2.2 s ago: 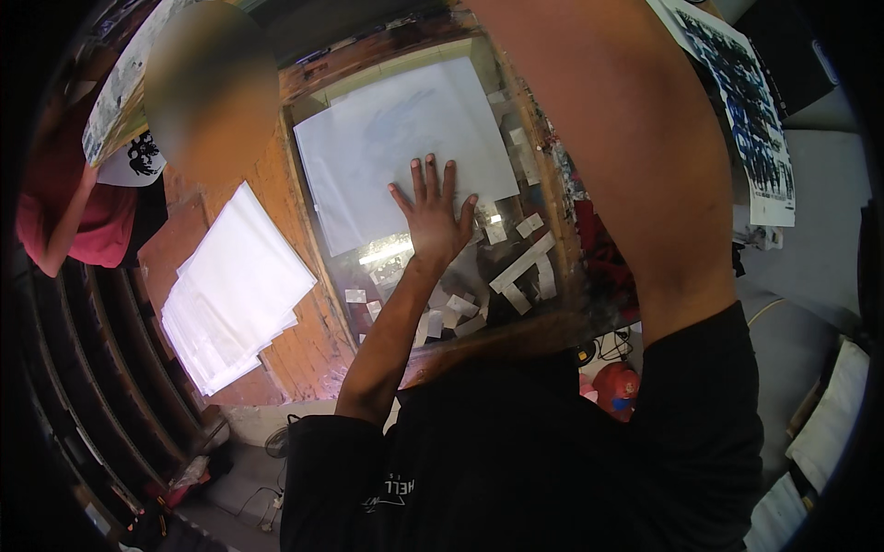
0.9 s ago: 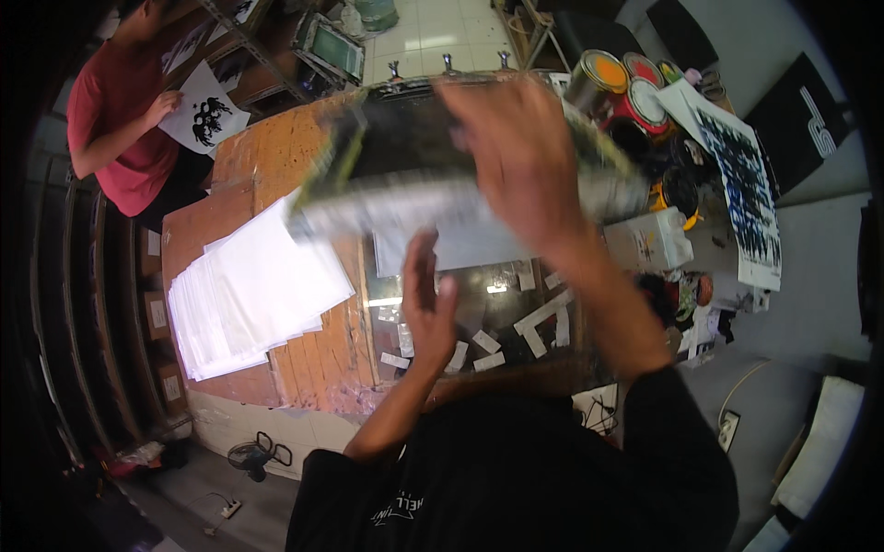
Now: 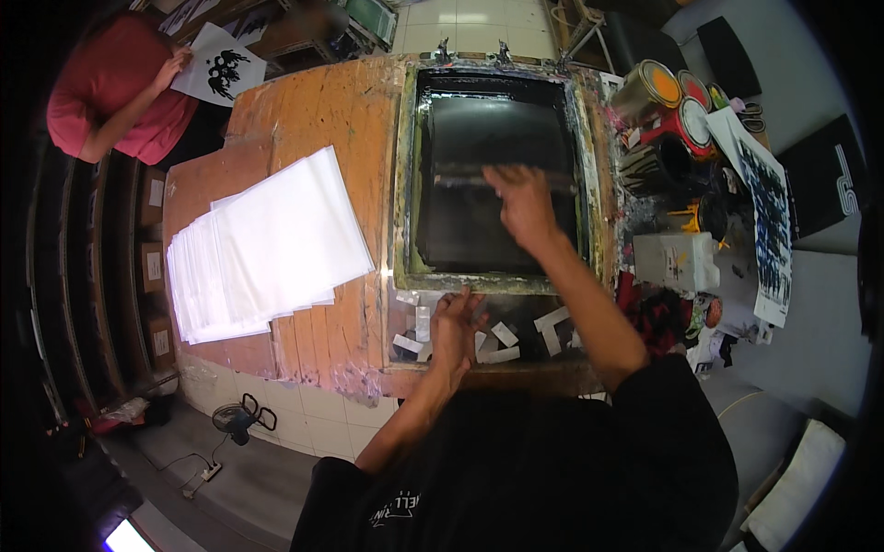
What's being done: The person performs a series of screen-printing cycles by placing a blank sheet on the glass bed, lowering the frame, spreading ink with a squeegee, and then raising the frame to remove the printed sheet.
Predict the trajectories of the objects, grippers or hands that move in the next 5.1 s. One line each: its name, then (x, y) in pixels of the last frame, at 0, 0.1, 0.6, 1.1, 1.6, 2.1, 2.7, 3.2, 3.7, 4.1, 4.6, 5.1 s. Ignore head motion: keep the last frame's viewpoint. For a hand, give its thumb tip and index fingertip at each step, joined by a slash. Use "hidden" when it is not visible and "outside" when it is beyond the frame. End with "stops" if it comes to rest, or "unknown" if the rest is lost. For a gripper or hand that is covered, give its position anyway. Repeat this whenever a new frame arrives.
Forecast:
hinged screen-printing frame: (495, 179) (499, 178) (488, 166) (495, 166) (496, 176) (495, 176) (493, 179) (494, 179) (504, 158) (471, 57) (510, 27) (518, 20)
wooden squeegee: (500, 178) (504, 225) (491, 235) (489, 230) (503, 244) (499, 245) (496, 166) (496, 110) (533, 217) (548, 108) outside outside
white printing sheet: hidden hidden hidden hidden hidden hidden hidden hidden hidden (491, 190) (430, 161) (255, 55)
left hand: (461, 289)/(464, 292) (462, 286)/(466, 288) (474, 277)/(479, 270) (475, 274)/(475, 269) (465, 282)/(466, 277) (453, 282)/(452, 274) (459, 293)/(463, 288) (462, 294)/(456, 297) (450, 284)/(451, 269) (423, 206)/(401, 207) (350, 168)/(361, 176) (250, 231)/(235, 234)
right hand: (510, 200)/(488, 170) (511, 245)/(489, 213) (514, 250)/(501, 207) (511, 246)/(494, 194) (503, 256)/(485, 208) (498, 251)/(480, 206) (493, 179)/(477, 138) (495, 127)/(482, 87) (548, 218)/(536, 187) outside outside outside

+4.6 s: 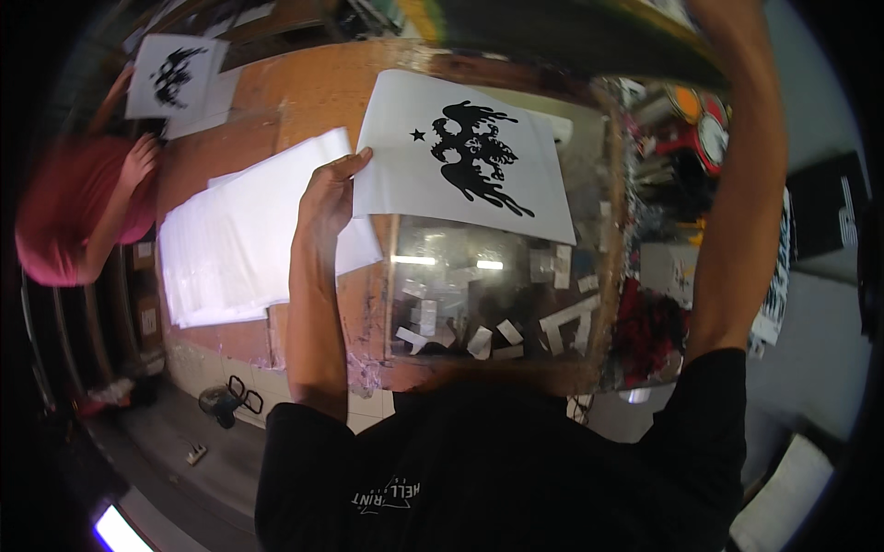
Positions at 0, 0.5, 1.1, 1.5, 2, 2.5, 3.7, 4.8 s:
hinged screen-printing frame: (566, 30) (561, 22) (548, 29) (567, 44) (570, 36) (572, 37) (558, 41) (512, 176)
wooden squeegee: (612, 3) outside outside hidden hidden hidden hidden (516, 92)
white printing sheet: (467, 156) (145, 127) stops
white printing sheet: hidden hidden (296, 220) (449, 192) (509, 179) (509, 186) (508, 185) hidden
left hand: (366, 152)/(377, 161) (250, 210)/(234, 212) (374, 227)/(370, 227) (523, 221)/(510, 183) (567, 234)/(561, 196) (546, 248)/(534, 211) (547, 247)/(540, 211) (473, 289)/(470, 292)
right hand: outside outside outside outside outside outside outside (518, 112)/(500, 84)

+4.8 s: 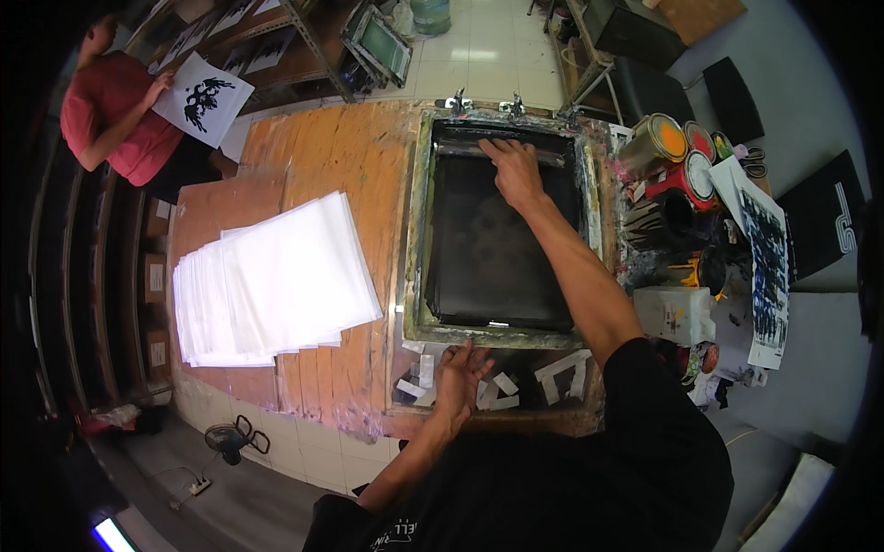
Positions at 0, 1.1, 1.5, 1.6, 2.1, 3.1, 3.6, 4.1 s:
wooden squeegee: (500, 149) (500, 299) (500, 237) (500, 210) (504, 177) hidden hidden hidden
white printing sheet: hidden hidden hidden hidden hidden (505, 242) (435, 208) (175, 102)
left hand: (468, 342)/(466, 345) (460, 335)/(461, 327) (460, 341)/(466, 334) (459, 342)/(466, 336) (464, 344)/(459, 345) (439, 257)/(426, 260) (349, 226)/(349, 235) (283, 268)/(251, 263)
right hand: (504, 168)/(484, 143) (499, 305)/(480, 268) (503, 237)/(483, 210) (499, 214)/(483, 183) (502, 193)/(489, 154) unknown

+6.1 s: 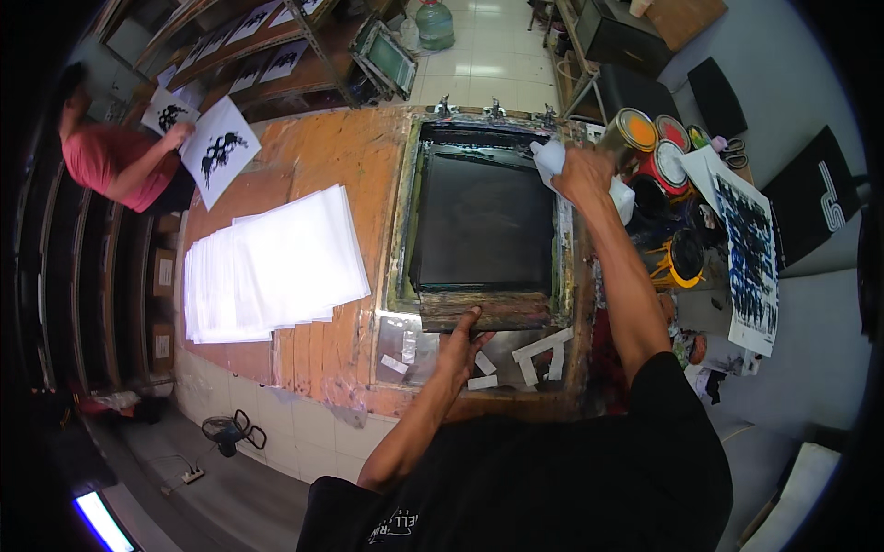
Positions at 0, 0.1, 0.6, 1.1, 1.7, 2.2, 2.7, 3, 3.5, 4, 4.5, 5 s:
wooden squeegee: (482, 312) (485, 311) (485, 312) (489, 305) (488, 296) (496, 179) (488, 139) (491, 140) (496, 140) (497, 152) (494, 141) (490, 137)
white plastic jug: (580, 179) (555, 161) (576, 183) (636, 252) (643, 283) stops
left hand: (477, 311)/(470, 305) (478, 311)/(472, 305) (478, 312)/(471, 306) (481, 305)/(479, 302) (478, 309)/(485, 291) (439, 304)/(465, 310) (442, 317)/(458, 325) (442, 319)/(456, 324) (439, 318)/(452, 323) (438, 319)/(452, 324) (448, 318)/(455, 329) (451, 320)/(459, 328)
right hand: (558, 177)/(568, 154) (532, 166)/(541, 139) (551, 183)/(569, 157) (632, 264)/(669, 259) (502, 324)/(490, 289) (513, 203)/(505, 180) (485, 150)/(473, 134) (493, 153)/(480, 135) (490, 152)/(481, 135) (493, 166)/(485, 146) (493, 152)/(481, 133) (490, 148)/(478, 131)

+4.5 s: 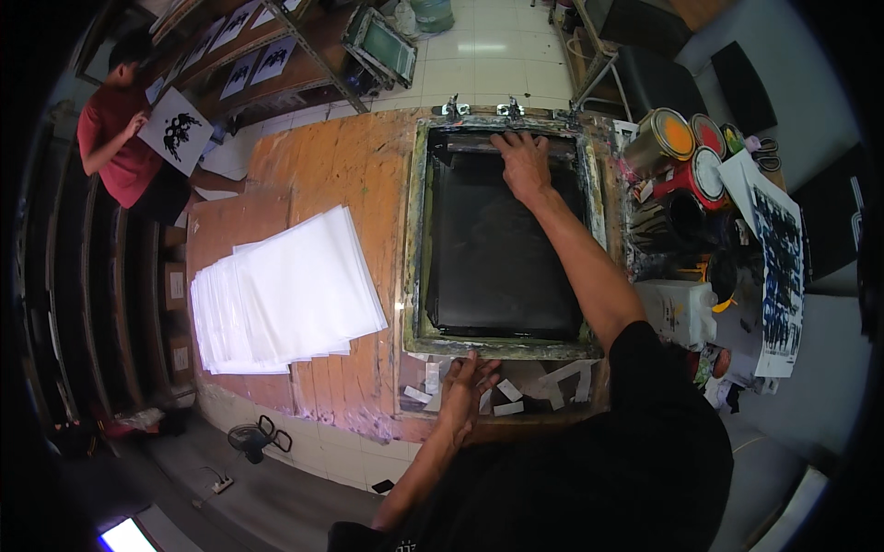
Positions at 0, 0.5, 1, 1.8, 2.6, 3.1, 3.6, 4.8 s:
wooden squeegee: (508, 145) (504, 140) (501, 137) (497, 161) (499, 141) (501, 141) (493, 145) (511, 314)
right hand: (508, 158)/(493, 137) (504, 153)/(489, 134) (501, 154)/(488, 136) (494, 176)/(479, 157) (501, 151)/(485, 134) (494, 152)/(481, 135) (491, 161)/(478, 139) (519, 323)/(501, 298)

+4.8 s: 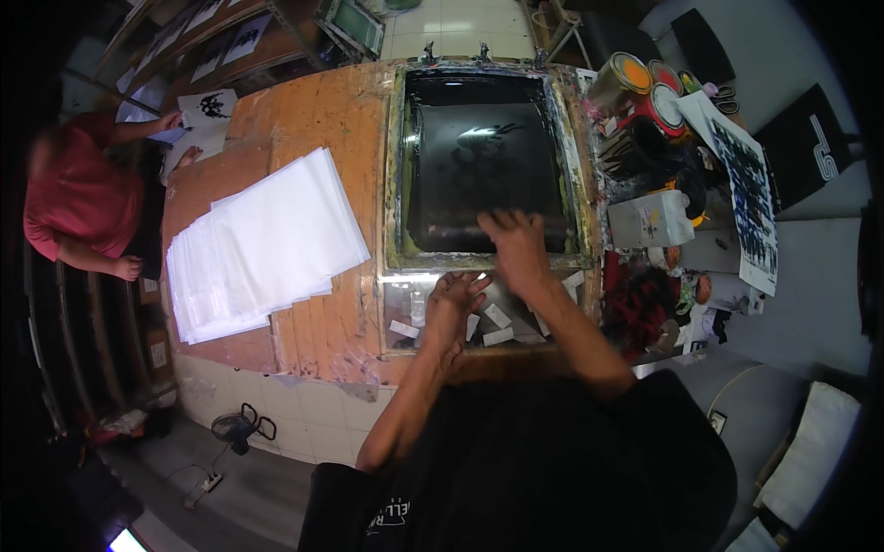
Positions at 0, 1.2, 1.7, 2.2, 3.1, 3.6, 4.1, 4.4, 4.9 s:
hinged screen-printing frame: (483, 166) (471, 50) (483, 47) (462, 49) (456, 46) (448, 44) (457, 48) (496, 112) (482, 171)
wooden squeegee: (495, 232) outside hidden hidden hidden hidden hidden (511, 77) (492, 220)
white printing sheet: hidden (317, 221) (368, 206) (472, 177) (479, 183) (480, 181) (479, 183) (487, 189) hidden
left hand: (468, 279)/(470, 271) (394, 234)/(373, 227) (421, 210)/(414, 207) (530, 223)/(531, 193) (526, 235)/(517, 199) (527, 233)/(511, 196) (526, 234)/(510, 195) (493, 217)/(461, 180) (450, 263)/(451, 264)
right hand: (503, 242)/(484, 215) outside/(545, 3) outside/(540, 0) outside/(518, 10) outside outside outside/(542, 11) (460, 89)/(487, 68) (486, 229)/(472, 187)

